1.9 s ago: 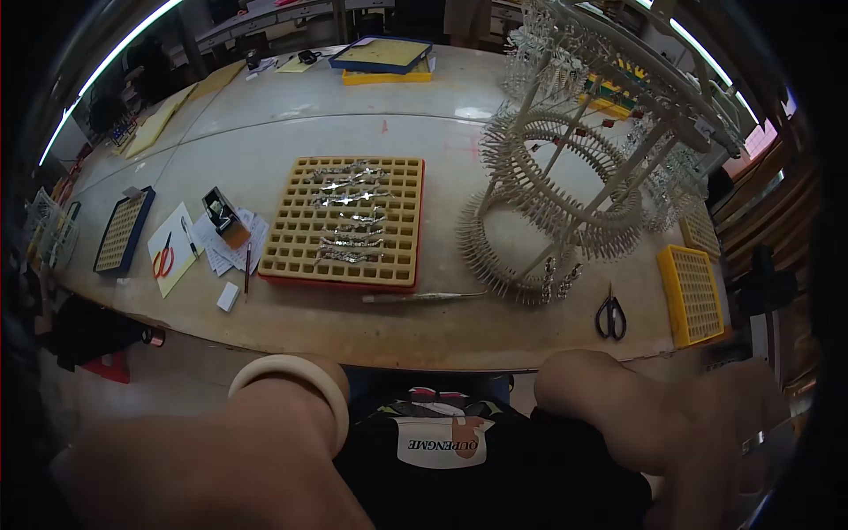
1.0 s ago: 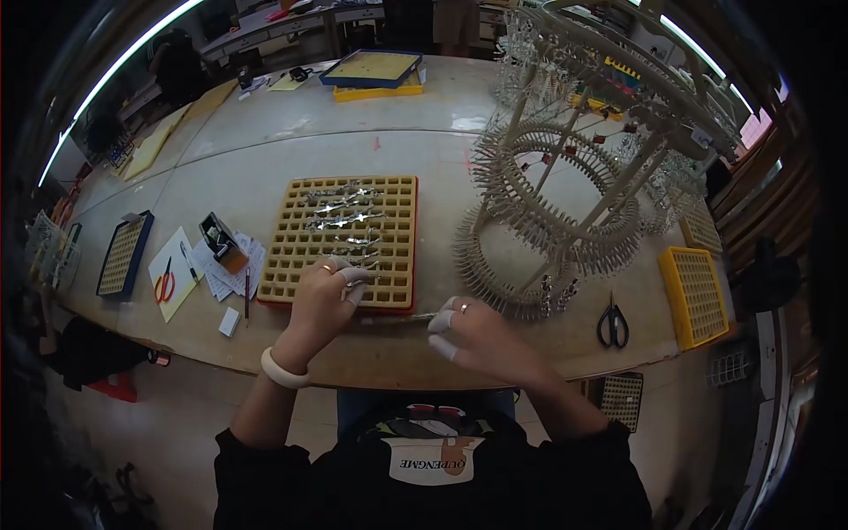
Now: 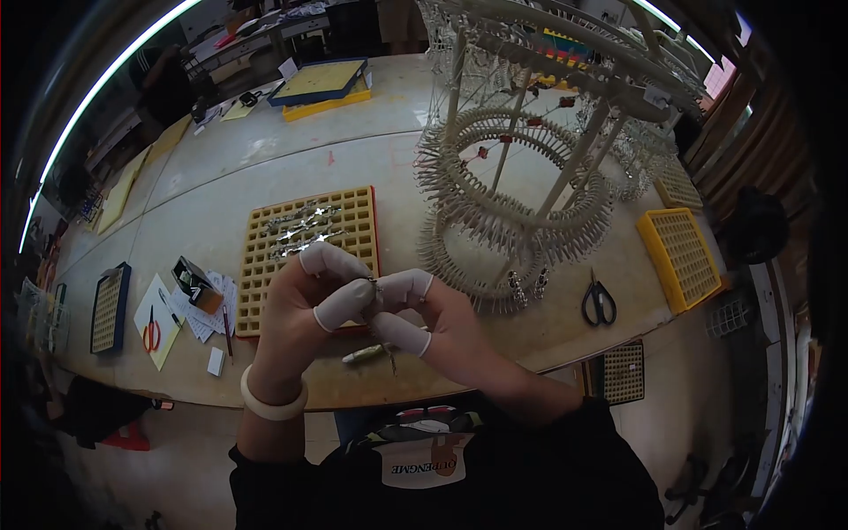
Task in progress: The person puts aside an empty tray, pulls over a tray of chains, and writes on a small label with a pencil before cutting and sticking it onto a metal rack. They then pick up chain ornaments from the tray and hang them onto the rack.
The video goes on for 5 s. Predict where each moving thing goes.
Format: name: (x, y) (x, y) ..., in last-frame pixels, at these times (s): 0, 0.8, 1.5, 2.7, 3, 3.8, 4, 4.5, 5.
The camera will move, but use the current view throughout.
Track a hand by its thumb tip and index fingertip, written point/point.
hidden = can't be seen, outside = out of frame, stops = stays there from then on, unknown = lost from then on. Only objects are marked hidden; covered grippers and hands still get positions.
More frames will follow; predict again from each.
silver chain bracelet: (380, 318) (419, 316) (551, 299) (600, 195) (591, 191) (580, 184) (575, 181) stops
left hand: (359, 288)/(357, 275) (377, 282)/(373, 242) (462, 312)/(475, 301) (484, 260)/(499, 241) (477, 251)/(489, 232) (481, 245)/(482, 229) (473, 247)/(468, 234) (474, 244)/(473, 232) (485, 254)/(483, 243)
right hand: (382, 319)/(371, 294) (442, 359)/(420, 341) (622, 264)/(609, 238) (686, 140)/(687, 107) (690, 122)/(700, 122) (681, 107)/(695, 117) (675, 124)/(690, 138) (665, 137)/(671, 118) (663, 120)/(660, 98)

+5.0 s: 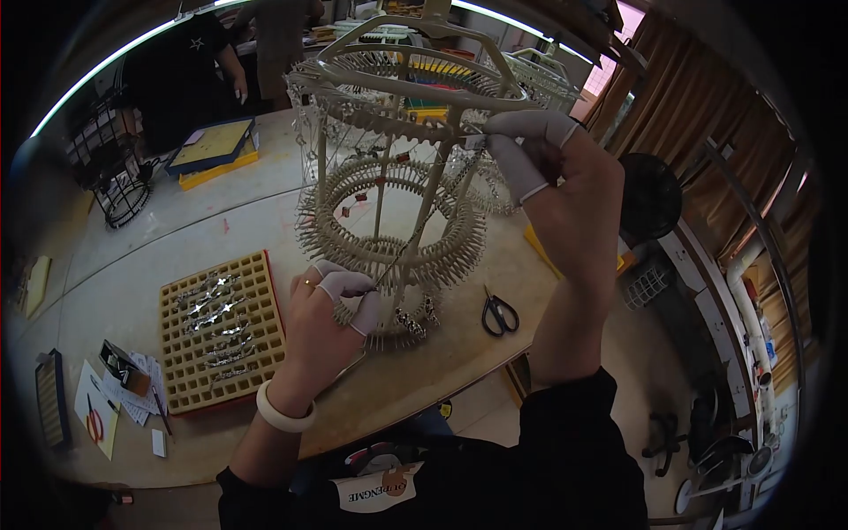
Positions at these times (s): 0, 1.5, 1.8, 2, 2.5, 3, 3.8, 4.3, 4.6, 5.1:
silver chain bracelet: (427, 220) (427, 214) (426, 212) (435, 202) (421, 208) (424, 226) (467, 196) stops
silver chain bracelet: (231, 367) (231, 367) (231, 367) (231, 367) (231, 367) (231, 367) (228, 365) (313, 344) (332, 338) (373, 338)
left hand: (369, 297)/(363, 288) (362, 295)/(355, 287) (373, 294)/(364, 274) (398, 278)/(391, 251) (350, 282)/(355, 265) (356, 300)/(358, 288) (245, 368)/(240, 366) (301, 320)/(297, 316) (297, 300)/(295, 284) (339, 329)/(343, 317)
right hand: (501, 145)/(497, 125) (417, 218)/(400, 219) (414, 223)/(395, 226) (412, 224)/(394, 226) (412, 218)/(393, 219) (429, 217)/(413, 214) (492, 260)/(480, 255) (337, 351)/(330, 346) (382, 363)/(370, 354) (431, 341)/(403, 327)

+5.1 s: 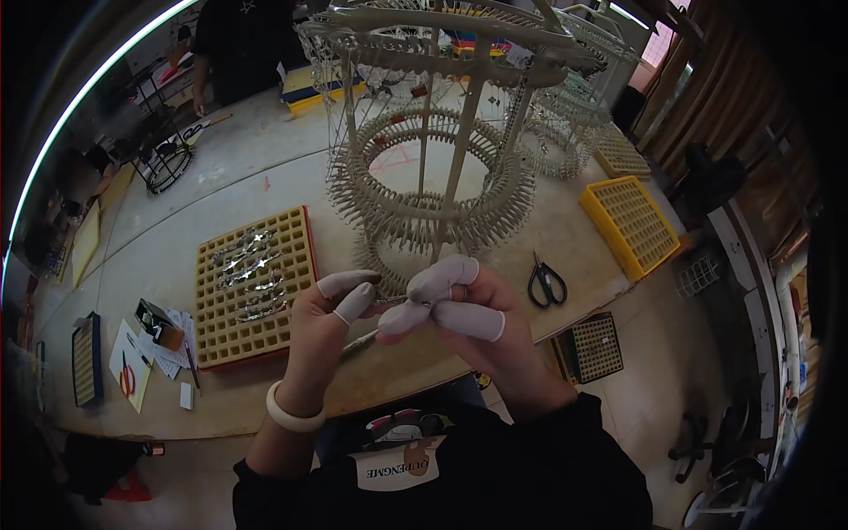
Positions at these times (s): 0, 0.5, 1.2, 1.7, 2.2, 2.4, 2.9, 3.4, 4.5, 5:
silver chain bracelet: (392, 299) (361, 324) (384, 329) (408, 321) (541, 168) (529, 159) (532, 155) (525, 171) (520, 143) (520, 143)
silver chain bracelet: (262, 314) (262, 314) (262, 314) (262, 314) (262, 314) (262, 314) (263, 307) (264, 307) (286, 315) (322, 309)
left hand: (363, 287)/(369, 275) (351, 294)/(352, 261) (377, 343)/(364, 291) (400, 349)/(384, 294) (284, 301)/(285, 282) (260, 292)/(257, 279) (268, 311)/(267, 301) (266, 311)/(265, 300) (278, 297)/(275, 292) (305, 280)/(300, 274)
right hand: (451, 309)/(419, 290) (395, 328)/(377, 321) (394, 309)/(381, 299) (423, 301)/(409, 292) (573, 105)/(561, 101) (584, 88)/(565, 86) (574, 80)/(577, 110) (581, 83)/(576, 109) (343, 324)/(330, 315) (340, 342)/(332, 326)

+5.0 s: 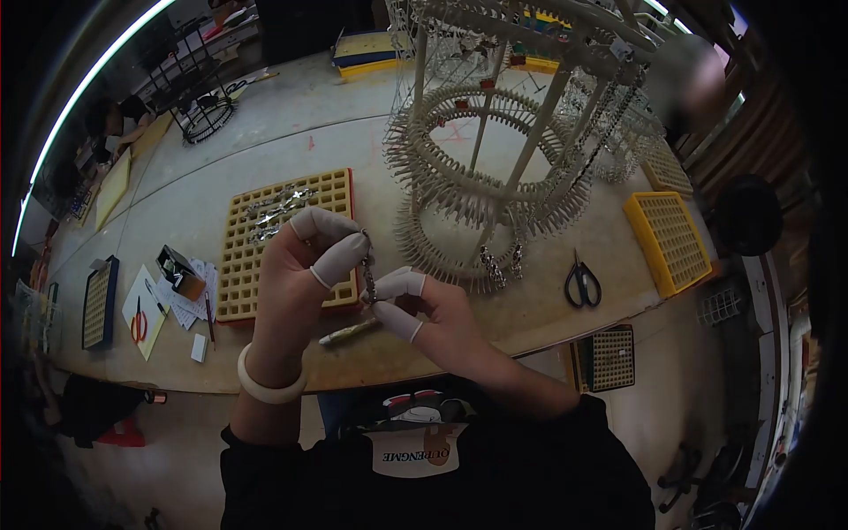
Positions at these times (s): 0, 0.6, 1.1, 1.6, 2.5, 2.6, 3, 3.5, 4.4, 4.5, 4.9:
silver chain bracelet: (583, 139) (583, 139) (583, 139) (583, 139) (583, 139) (583, 139) (583, 139) (583, 139) (576, 119) (566, 117) (524, 109)
silver chain bracelet: (600, 146) (600, 146) (600, 146) (600, 146) (600, 146) (600, 146) (600, 146) (600, 146) (596, 117) (593, 119) (567, 122)
silver chain bracelet: (368, 274) (399, 271) (410, 276) (430, 284) (649, 177) (652, 164) (649, 142) (634, 138) (649, 123) (654, 127) (649, 132)
left hand: (356, 241)/(351, 233) (345, 233)/(343, 214) (381, 281)/(378, 241) (409, 306)/(408, 260) (383, 290)/(384, 240) (379, 289)/(381, 242) (376, 286)/(379, 243) (371, 289)/(376, 250) (539, 190)/(538, 163) (511, 185)/(514, 165) (447, 169)/(456, 143)
right hand: (379, 311)/(372, 294) (443, 318)/(429, 303) (432, 308)/(416, 290) (431, 288)/(413, 275) (659, 125)/(650, 122) (669, 107)/(659, 104) (675, 90)/(656, 87) (664, 89)/(650, 93) (577, 163)/(576, 148) (571, 166)/(569, 156) (528, 163)/(522, 163)

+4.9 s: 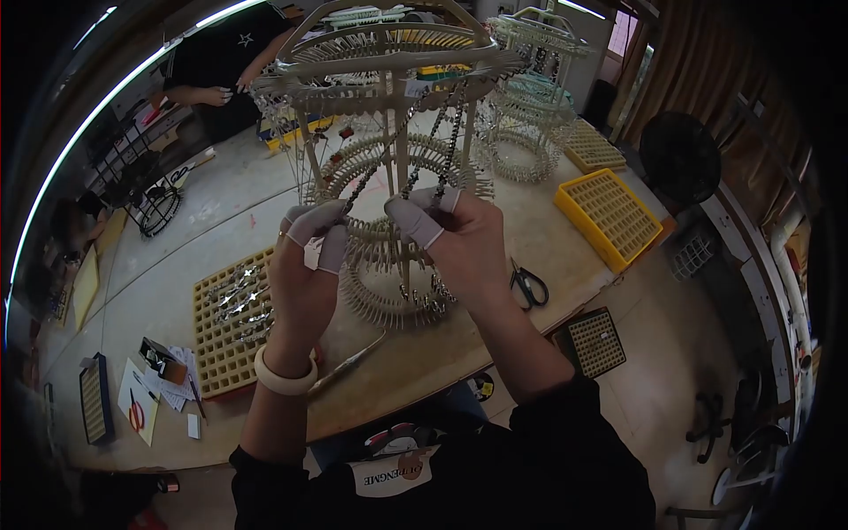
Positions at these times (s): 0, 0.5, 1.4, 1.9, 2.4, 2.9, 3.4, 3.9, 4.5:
silver chain bracelet: (376, 164) (371, 180) (368, 178) (361, 182) (369, 185) (361, 191) (368, 184) (370, 183) (406, 177)
silver chain bracelet: (421, 159) (409, 175) (386, 182) (386, 183) (392, 182) (387, 191) (388, 183) (389, 182) (412, 177)
silver chain bracelet: (450, 152) (440, 165) (424, 173) (423, 182) (414, 181) (413, 182) (411, 180) (412, 179) (472, 147)
left hand: (339, 231)/(339, 208) (345, 238)/(348, 220) (337, 237)/(341, 220) (336, 233)/(336, 213) (339, 241)/(340, 217) (337, 242)/(335, 225) (338, 243)/(335, 225) (339, 243)/(337, 226) (376, 257)/(372, 241)
right hand: (395, 209)/(396, 209) (367, 222)/(372, 230) (358, 231)/(362, 237) (385, 241)/(383, 233) (367, 242)/(378, 240) (365, 246)/(379, 245) (366, 245)/(383, 245) (369, 245)/(383, 244) (475, 157)/(495, 139)

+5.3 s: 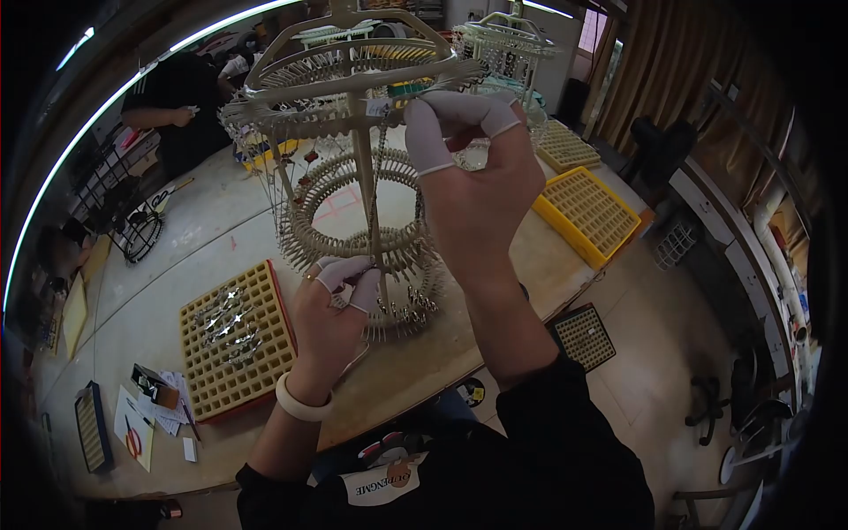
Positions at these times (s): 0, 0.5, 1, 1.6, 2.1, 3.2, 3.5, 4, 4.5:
silver chain bracelet: (451, 158) (464, 158) (453, 160) (444, 165) (451, 199) (405, 185) stops
silver chain bracelet: (240, 358) (240, 358) (240, 358) (240, 358) (240, 358) (240, 358) (243, 352) (243, 342) (273, 337)
round tiered metal rack: (368, 196) (368, 196) (368, 196) (368, 196) (368, 196) (355, 203) (343, 206) (334, 206) (325, 213)
right hand: (414, 117)/(432, 114) (469, 107)/(480, 98) (465, 107)/(470, 103) (474, 119)/(457, 114) (451, 102)/(471, 95) (430, 217)/(427, 203) (405, 249)/(398, 226) (395, 252)/(394, 225) (331, 366)/(316, 359)

